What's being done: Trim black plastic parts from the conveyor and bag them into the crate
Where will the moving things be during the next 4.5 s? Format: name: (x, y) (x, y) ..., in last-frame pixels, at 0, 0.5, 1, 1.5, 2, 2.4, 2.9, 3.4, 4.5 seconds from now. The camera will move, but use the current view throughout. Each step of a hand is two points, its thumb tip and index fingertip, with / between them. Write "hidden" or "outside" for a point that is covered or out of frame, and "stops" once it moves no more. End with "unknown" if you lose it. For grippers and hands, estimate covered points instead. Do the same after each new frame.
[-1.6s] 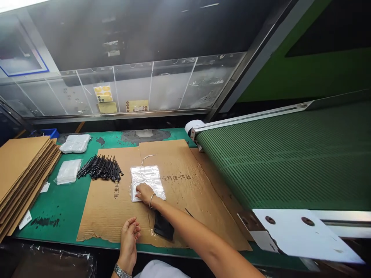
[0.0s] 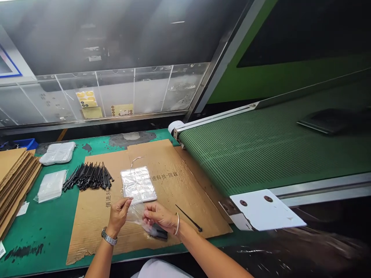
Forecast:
black plastic part: (158, 232) (158, 232) (158, 232) (158, 232) (161, 220) (168, 277) (168, 251) (164, 259) outside
clear plastic bag: (138, 214) (153, 218) (152, 226) (145, 230) (145, 230) (153, 232) (158, 227) (166, 255) outside
left hand: (132, 201)/(134, 201) (141, 210)/(139, 207) unknown
right hand: (144, 210)/(145, 216) (158, 223)/(162, 226) (163, 215)/(170, 218) (144, 229)/(143, 234) (166, 229)/(170, 234) (185, 268)/(179, 267) (174, 251)/(172, 239) (178, 257)/(170, 229) outside

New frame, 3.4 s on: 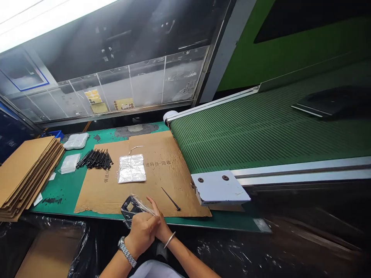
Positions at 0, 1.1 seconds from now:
black plastic part: (132, 211) (72, 223)
clear plastic bag: (134, 208) (71, 223)
left hand: (157, 224)/(164, 226) (70, 221)/(70, 218)
right hand: (143, 212)/(146, 198) (75, 234)/(83, 213)

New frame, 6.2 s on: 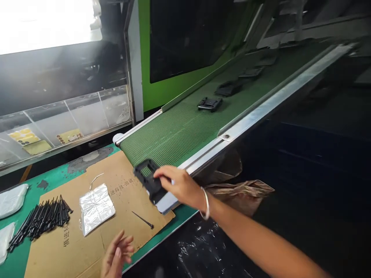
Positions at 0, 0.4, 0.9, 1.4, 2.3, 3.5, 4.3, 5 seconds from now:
black plastic part: (151, 179) (118, 240) (118, 251) (121, 260) (120, 269) outside outside outside
right hand: (162, 174)/(154, 176) (132, 235)/(123, 219) (133, 250)/(124, 235) (136, 260)/(127, 243) (133, 265)/(120, 250) (117, 277)/(108, 271) (114, 276)/(109, 268) outside/(110, 275)

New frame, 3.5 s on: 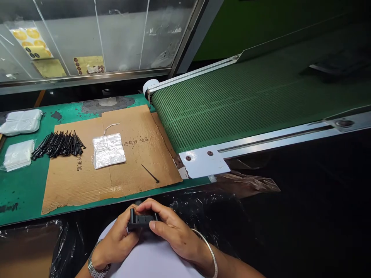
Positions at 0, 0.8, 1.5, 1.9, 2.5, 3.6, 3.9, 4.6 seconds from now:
black plastic part: (143, 221) (140, 224) (139, 226) (139, 228) (137, 225) (144, 227) (144, 227) (138, 213)
left hand: (141, 226)/(146, 223) (136, 229)/(143, 212) (136, 233)/(143, 213) (136, 235)/(143, 216) (135, 232)/(141, 218) (136, 237)/(140, 212) (137, 237)/(141, 213) (133, 214)/(136, 201)
right hand: (150, 223)/(137, 213) (145, 220)/(134, 208) (136, 220)/(132, 211) (137, 215)/(132, 213) (143, 217)/(133, 214) (158, 229)/(139, 215) (156, 228)/(139, 214) (146, 181)/(140, 180)

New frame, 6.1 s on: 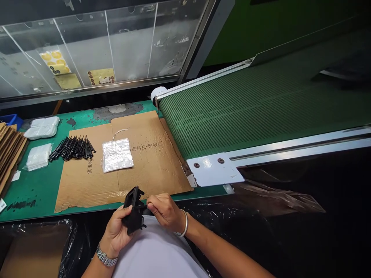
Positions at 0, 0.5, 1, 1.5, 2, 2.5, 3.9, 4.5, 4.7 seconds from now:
black plastic part: (134, 210) (131, 215) (135, 221) (141, 239) (143, 246) (142, 234) (131, 219) (116, 228) (113, 218)
thin black trimming tool: (148, 206) (147, 230) (147, 208) (146, 217) (150, 234) (153, 220) (143, 213) (142, 192) (150, 180)
left hand: (134, 208)/(134, 206) (133, 210)/(134, 206) (135, 214)/(134, 209) (131, 226)/(133, 221) (131, 229)/(142, 235) (120, 205)/(138, 214) (126, 196)/(128, 189) (128, 205)/(141, 202) (123, 207)/(131, 198)
right hand: (149, 205)/(150, 212) (150, 227)/(159, 233) (146, 211)/(152, 223) (151, 215)/(154, 225) (155, 236)/(165, 244) (151, 243)/(156, 232) (146, 214)/(152, 225) (143, 189)/(149, 202) (152, 180)/(152, 185)

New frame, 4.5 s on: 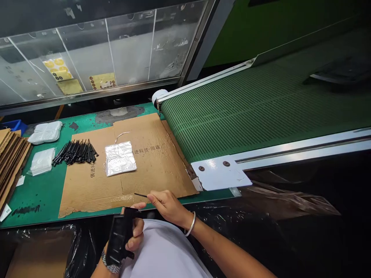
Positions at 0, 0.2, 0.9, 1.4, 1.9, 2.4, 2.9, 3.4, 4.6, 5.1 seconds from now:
black plastic part: (122, 236) (120, 225) (115, 215) (136, 184) (137, 183) (137, 183) (137, 183) (137, 183) (137, 183) (141, 185)
thin black trimming tool: (146, 196) (154, 183) (165, 179) stops
clear plastic bag: hidden hidden hidden hidden (122, 156) (121, 156) (117, 172) (123, 178) (139, 206) (121, 189)
left hand: (133, 211)/(146, 207) (128, 213)/(136, 203) (121, 202)/(130, 201) (126, 199)/(127, 199) (109, 176)/(108, 172) (113, 172)/(115, 165) (107, 165)/(108, 160) (119, 168)/(124, 169) (129, 205)/(130, 196) (112, 185)/(114, 181)
right hand: (148, 194)/(154, 207) (156, 184)/(157, 189) (129, 231)/(124, 207) (133, 175)/(132, 172) (115, 167)/(114, 167) (116, 159)/(115, 161) (106, 157)/(111, 164) (127, 177)/(135, 183) (131, 207)/(131, 207) (143, 187)/(143, 192)

